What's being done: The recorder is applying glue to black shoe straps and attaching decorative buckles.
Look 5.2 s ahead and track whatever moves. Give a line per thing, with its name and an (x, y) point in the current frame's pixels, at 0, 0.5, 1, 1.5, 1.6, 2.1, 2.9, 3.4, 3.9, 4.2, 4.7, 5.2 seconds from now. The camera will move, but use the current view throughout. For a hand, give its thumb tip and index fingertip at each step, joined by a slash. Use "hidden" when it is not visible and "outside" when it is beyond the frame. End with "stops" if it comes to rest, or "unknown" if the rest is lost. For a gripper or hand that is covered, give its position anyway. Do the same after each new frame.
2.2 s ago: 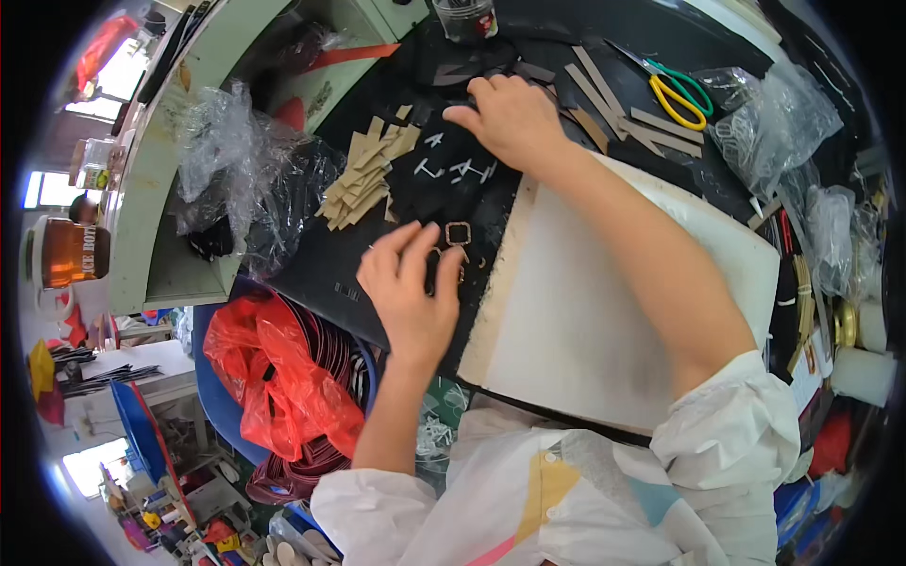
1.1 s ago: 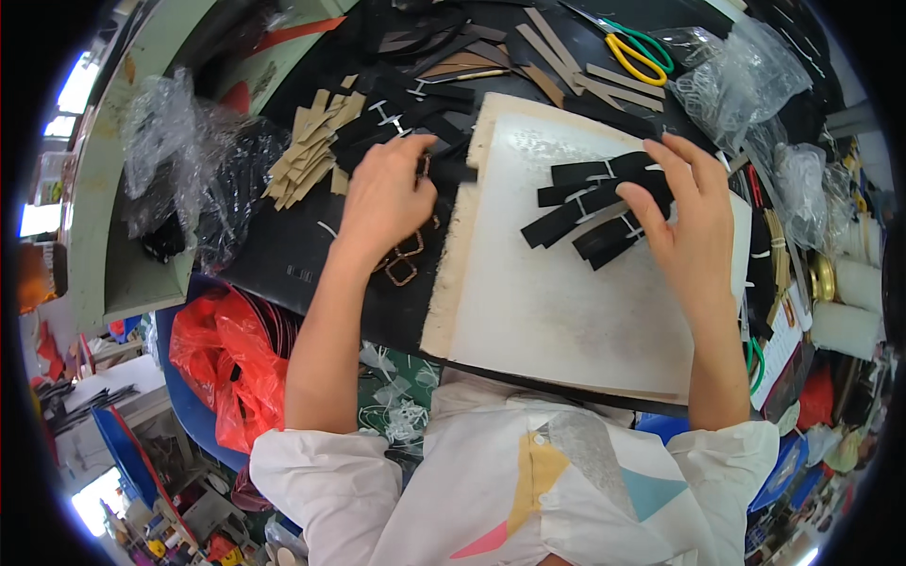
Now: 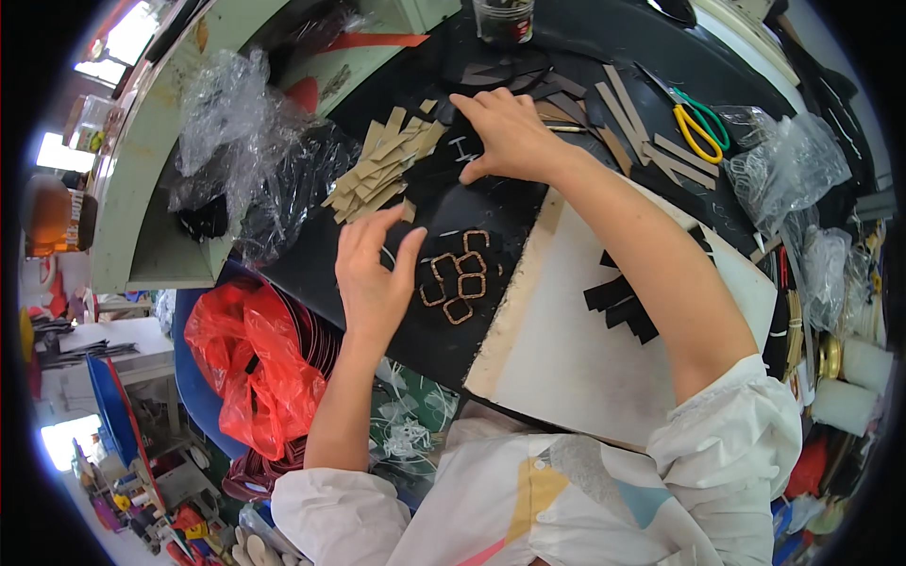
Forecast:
small white glue bottle: hidden hidden hidden hidden hidden (741, 351) (741, 351) (739, 354) (714, 403) (692, 400) (693, 389) (670, 398)
black strap with buckle: hidden hidden hidden hidden hidden hidden (658, 319) (687, 316) (645, 384) stops
bunch of black straps: (460, 147) (443, 163) (439, 165) (445, 165) (424, 140) (670, 261) (677, 279) stops
pile of gold-buckled straps: (456, 275) (456, 275) (456, 275) (456, 275) (456, 275) (498, 192) (515, 148) stops
left hand: (415, 234)/(399, 209) (427, 215)/(405, 186) (414, 212)/(402, 196) (397, 238)/(388, 223) (402, 274)/(388, 251) (511, 236)/(518, 187) (606, 302)/(609, 269) (655, 320)/(651, 307) (601, 402)/(606, 385) (605, 401)/(612, 386) stops
right hand: (469, 178)/(456, 105) (465, 190)/(457, 148) (460, 191)/(449, 144) (458, 185)/(466, 157) (447, 152)/(455, 118) (656, 282)/(663, 248) (681, 406)/(695, 400) (712, 354)/(747, 320) (691, 421)/(709, 393) (697, 412)/(705, 397) (690, 428)/(700, 395) (679, 434)/(688, 400)

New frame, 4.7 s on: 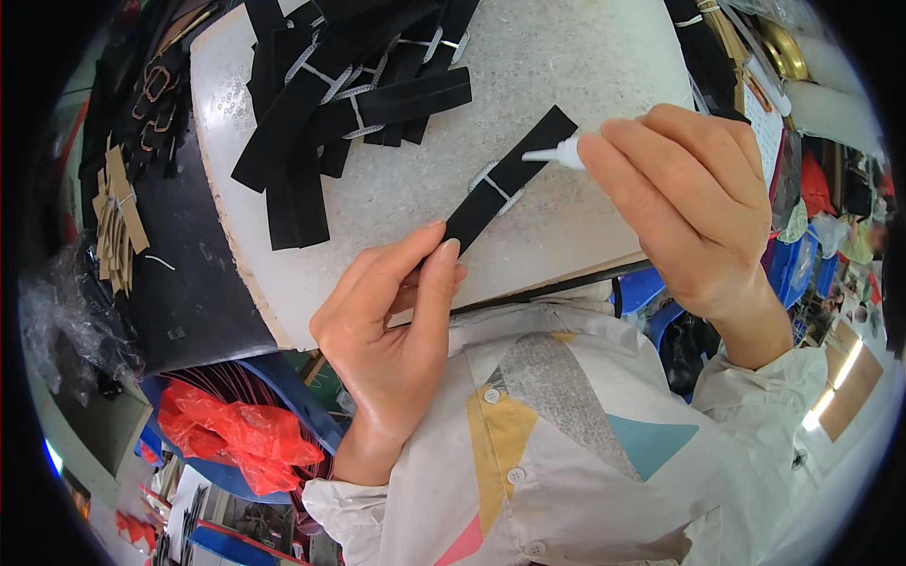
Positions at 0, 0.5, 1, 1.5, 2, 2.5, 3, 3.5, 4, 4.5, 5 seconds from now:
small white glue bottle: (572, 153) (532, 194) (667, 82) (653, 64) stops
black strap with buckle: (497, 187) (498, 186) (490, 202) (482, 209) (491, 221) (492, 222) (490, 227) (489, 228) (492, 226) (498, 220) (491, 215)
left hand: (443, 253)/(436, 225) (445, 253)/(438, 225) (430, 266)/(415, 228) (408, 266)/(404, 241) (432, 249)/(442, 232) (457, 273)/(475, 236) (457, 290)/(475, 244) (452, 290)/(473, 243) (472, 280)/(473, 244) (522, 293)/(469, 252) (500, 289)/(481, 253)
right hand: (620, 221)/(593, 157) (602, 242)/(572, 179) (645, 105)/(653, 62) (559, 194)/(561, 146) (554, 219)/(542, 190) (553, 261)/(516, 210) (547, 267)/(510, 219) (544, 276)/(508, 221) (548, 262)/(513, 221) (562, 248)/(525, 225) (558, 253)/(519, 226)

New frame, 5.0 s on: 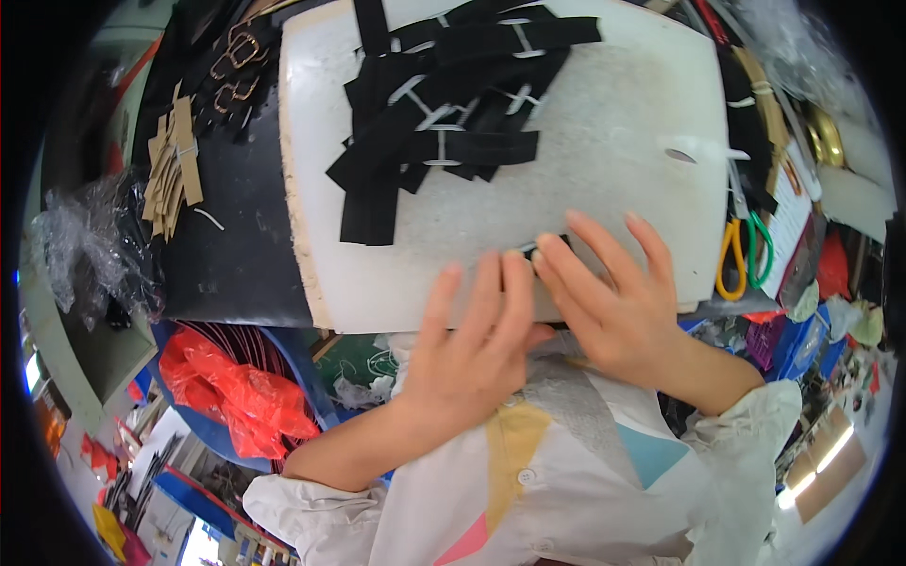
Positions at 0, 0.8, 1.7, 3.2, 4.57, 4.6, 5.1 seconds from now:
small white glue bottle: (694, 151) (694, 151) (720, 165) (589, 259) (699, 167) stops
black strap with buckle: (531, 252) (509, 269) (228, 156) stops
black strap with buckle: hidden hidden (543, 68) (563, 239) (535, 252) (536, 252) (542, 249)
left hand: (525, 317)/(516, 283) (480, 298)/(474, 249) (502, 69)/(484, 47) (504, 283)/(508, 259) (474, 294)/(474, 266) (473, 294)/(474, 267) (515, 274)/(533, 257)
right hand: (581, 296)/(553, 267) (555, 273)/(529, 227) (677, 174)/(688, 133) (629, 305)/(621, 249) (671, 199)/(697, 169) (661, 216)/(687, 186) (577, 284)/(583, 254)

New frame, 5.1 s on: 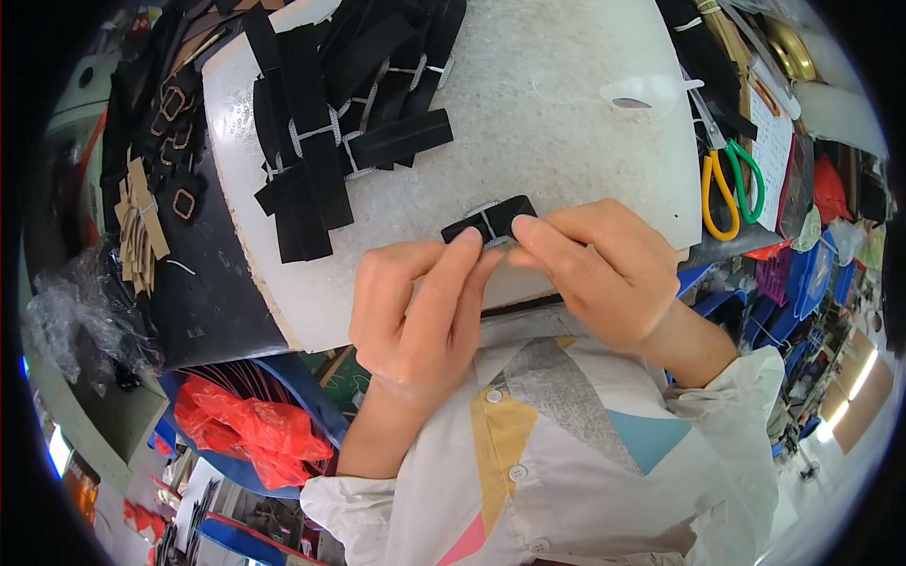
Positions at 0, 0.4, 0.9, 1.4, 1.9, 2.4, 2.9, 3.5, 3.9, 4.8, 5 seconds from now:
small white glue bottle: (644, 93) (644, 93) (644, 93) (644, 93) (644, 93) (644, 93) (644, 93) (644, 93) (644, 93) (731, 146) (656, 190)
black strap with buckle: (488, 224) (493, 228) (494, 229) (493, 228) (494, 218) (516, 212) (502, 214) (472, 260) (170, 180) (182, 179) (182, 179)
black strap with buckle: hidden hidden hidden hidden hidden hidden hidden hidden hidden (490, 179) (500, 217)
left hand: (470, 257)/(478, 234) (457, 278)/(474, 237) (458, 277)/(477, 233) (468, 266)/(466, 236) (539, 291)/(463, 240) (535, 292)/(480, 239) (464, 242)/(460, 207) (448, 282)/(434, 238) (152, 200)/(155, 187) (431, 263)/(425, 224) (442, 269)/(439, 241)
right hand: (539, 254)/(530, 219) (548, 265)/(512, 215) (544, 274)/(509, 218) (548, 264)/(515, 214) (539, 268)/(518, 221) (556, 264)/(528, 219) (561, 213)/(515, 184) (525, 248)/(493, 216) (674, 150)/(686, 141) (691, 158)/(699, 104) (634, 208)/(649, 171)

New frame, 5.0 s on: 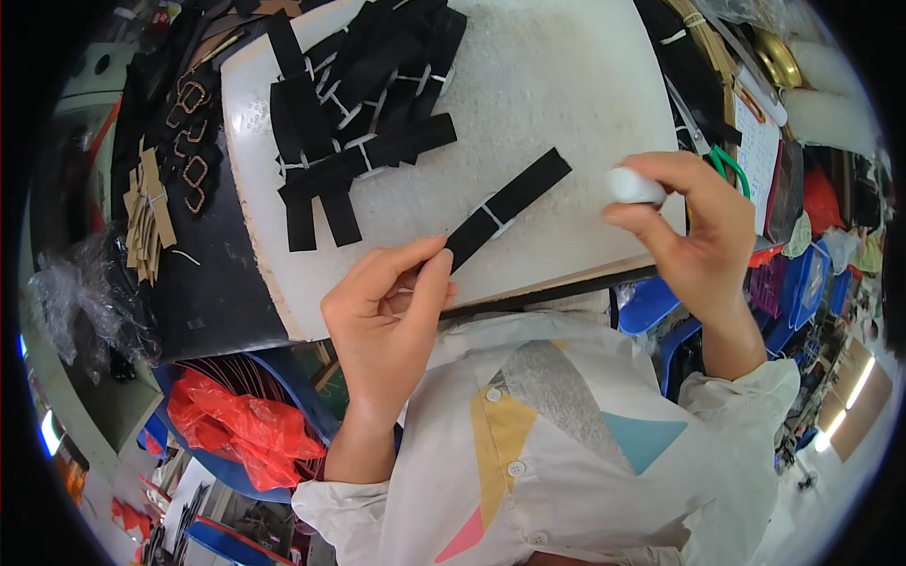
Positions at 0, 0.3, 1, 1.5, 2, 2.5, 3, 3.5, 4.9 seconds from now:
small white glue bottle: (634, 185) (548, 201) (561, 193) (645, 146) (642, 99) stops
left hand: (438, 262)/(435, 237) (449, 266)/(446, 242) (449, 265)/(447, 241) (448, 266)/(440, 239) (430, 266)/(430, 245) (477, 243)/(467, 221) (469, 265)/(478, 227) (468, 262)/(479, 226) (519, 283)/(479, 251)
right hand: (616, 205)/(628, 170) (600, 229)/(570, 188) (606, 248)/(580, 191) (627, 169)/(632, 131) (620, 171)/(633, 137) (539, 238)/(523, 205) (541, 258)/(513, 210) (545, 262)/(511, 214) (543, 241)/(531, 222)

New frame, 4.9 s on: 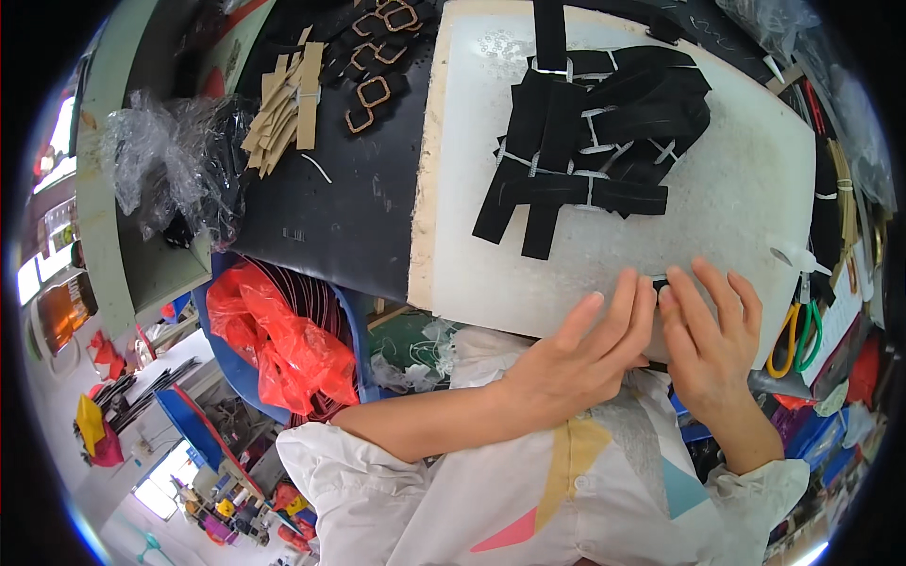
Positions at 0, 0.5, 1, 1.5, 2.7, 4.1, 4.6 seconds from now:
small white glue bottle: (801, 259) (801, 259) (801, 259) (801, 259) (695, 299) (696, 294) (796, 254)
black strap with buckle: (658, 283) (663, 287) (675, 318) (379, 99) (423, 110) stops
black strap with buckle: (589, 191) (589, 191) (589, 191) (589, 191) (657, 265) (657, 264) (638, 295)
left hand: (639, 345)/(621, 303) (623, 322)/(639, 294) (632, 304)/(636, 269) (348, 100)/(344, 90) (603, 298)/(606, 271) (605, 298)/(607, 273) (575, 308)/(585, 291)
right hand: (672, 320)/(673, 301) (686, 318)/(672, 293) (694, 305)/(676, 266) (797, 284)/(811, 271) (702, 330)/(701, 282) (711, 327)/(706, 287) (776, 242)/(796, 224)

